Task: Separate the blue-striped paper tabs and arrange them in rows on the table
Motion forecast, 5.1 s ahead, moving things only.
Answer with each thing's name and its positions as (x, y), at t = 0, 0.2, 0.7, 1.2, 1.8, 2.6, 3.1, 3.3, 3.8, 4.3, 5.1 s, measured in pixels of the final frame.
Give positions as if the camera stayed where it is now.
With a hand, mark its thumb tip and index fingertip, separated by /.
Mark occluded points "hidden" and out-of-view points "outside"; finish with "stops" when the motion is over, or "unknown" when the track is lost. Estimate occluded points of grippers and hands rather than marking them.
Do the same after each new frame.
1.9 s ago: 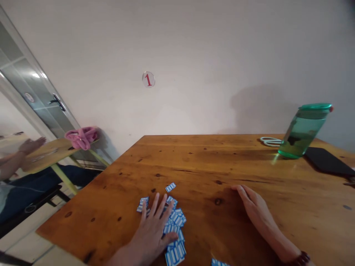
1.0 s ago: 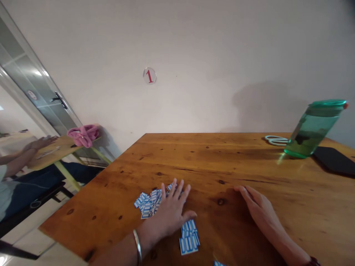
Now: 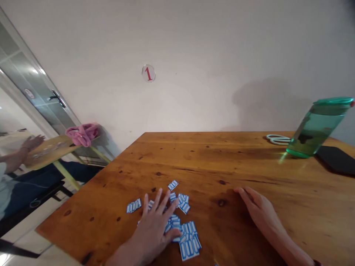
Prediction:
pile of blue-striped paper tabs: (171, 221) (165, 227) (167, 225) (163, 220) (162, 217) (162, 220) (160, 215) (162, 221) (184, 232) (193, 228) (198, 243)
left hand: (177, 233)/(178, 201) (155, 213)/(148, 193) (186, 249)/(197, 226) (187, 251)/(200, 233) (189, 248)/(187, 209) (200, 265)/(215, 251) (190, 260)/(196, 219) (171, 203)/(168, 184) (196, 243)/(193, 201) outside/(218, 212) (209, 235)/(208, 198)

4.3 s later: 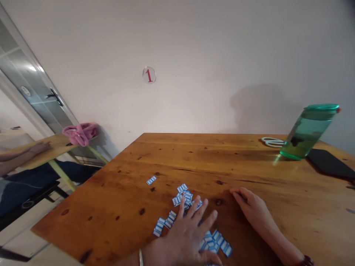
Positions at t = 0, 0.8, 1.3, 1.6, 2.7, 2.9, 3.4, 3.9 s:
pile of blue-striped paper tabs: (191, 225) (196, 240) (202, 237) (205, 235) (217, 231) (215, 235) (213, 238) (220, 233)
left hand: (217, 262)/(216, 211) (207, 232)/(207, 197) unknown
right hand: (234, 192)/(230, 193) (234, 192)/(230, 194) (233, 192)/(229, 195) (234, 192)/(229, 194) (234, 191)/(226, 191) (227, 200)/(215, 188) (229, 245)/(213, 213) (209, 247)/(201, 214)

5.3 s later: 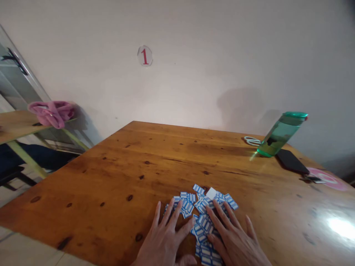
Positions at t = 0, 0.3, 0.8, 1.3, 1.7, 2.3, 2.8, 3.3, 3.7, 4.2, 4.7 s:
pile of blue-striped paper tabs: (202, 220) (205, 218) (205, 218) (206, 217) (205, 216) (204, 214) (203, 214) (204, 214) (204, 212) (203, 212) (207, 215)
white-backed paper tab: (211, 194) (218, 191) (220, 191) (217, 193) stops
left hand: (191, 261)/(195, 218) (187, 254)/(187, 210) (191, 225)/(185, 192) (208, 257)/(210, 217) (207, 260)/(208, 217) (201, 257)/(204, 217) (198, 257)/(202, 219) (203, 260)/(205, 220) (204, 253)/(203, 213) (200, 249)/(202, 213) (203, 213)/(200, 193)
right hand: (210, 235)/(203, 210) (206, 235)/(197, 210) (219, 213)/(216, 191) (224, 239)/(209, 217) (226, 250)/(213, 227) (220, 230)/(207, 212) (218, 229)/(205, 209) (219, 230)/(208, 210) (220, 228)/(207, 209) (219, 231)/(207, 211) (220, 218)/(211, 204)

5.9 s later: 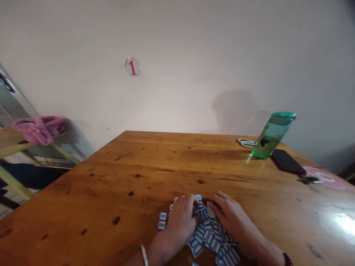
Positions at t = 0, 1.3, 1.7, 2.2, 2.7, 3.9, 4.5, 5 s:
blue-striped paper tab: hidden (200, 207) (201, 210) (200, 203) (201, 203) (196, 201) (170, 185) (173, 185)
left hand: (198, 214)/(199, 208) (201, 209)/(200, 213) (199, 203)/(197, 210) (199, 197)/(199, 210) (202, 202)/(198, 211) (199, 201)/(194, 207) (174, 181)/(173, 187) (177, 181)/(177, 182)
right hand: (211, 202)/(206, 205) (203, 206)/(205, 214) (201, 208)/(206, 216) (203, 205)/(207, 220) (202, 204)/(205, 218) (199, 203)/(202, 217) (218, 196)/(220, 205) (214, 205)/(211, 212)

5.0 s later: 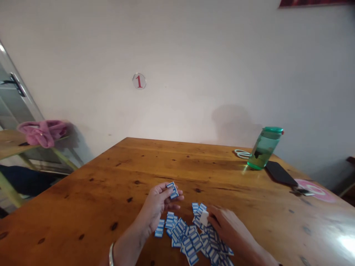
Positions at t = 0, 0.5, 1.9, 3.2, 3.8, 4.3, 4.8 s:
pile of blue-striped paper tabs: (197, 236) (197, 236) (196, 237) hidden (182, 236) (195, 240) (195, 240)
blue-striped paper tab: (172, 191) (176, 196) (169, 193) (167, 191) (167, 191) (177, 197) (183, 201)
white-backed paper tab: (204, 218) (204, 217) (205, 217) hidden hidden (202, 225) (202, 225)
left hand: (176, 187)/(176, 188) (179, 195)/(179, 195) (170, 194)/(171, 191) (165, 191)/(168, 188) (165, 191)/(168, 189) (178, 198)/(179, 195) (184, 200)/(186, 198)
right hand: (211, 213)/(208, 221) (211, 211)/(208, 218) (208, 220)/(202, 217) unknown

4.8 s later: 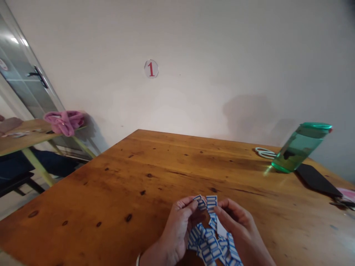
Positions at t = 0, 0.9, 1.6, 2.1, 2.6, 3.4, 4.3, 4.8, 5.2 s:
blue-striped paper tab: (200, 202) (205, 205) (206, 205) (205, 205) (207, 205) (187, 191) (187, 191) (189, 194) (202, 201)
left hand: (201, 201)/(203, 199) (209, 206)/(213, 208) (213, 210)/(213, 209) (211, 208)/(207, 204) (214, 209)/(213, 208) (189, 191)/(187, 189) (189, 191)/(186, 189) (192, 193)/(190, 191) (206, 201)/(204, 201)
right hand: (214, 207)/(214, 215) (210, 210)/(215, 221) (210, 210)/(215, 220) (210, 208)/(209, 211) (210, 207)/(212, 214) (198, 234)/(189, 230) (198, 240)/(193, 232) (202, 239)/(198, 242) (210, 211)/(215, 221)

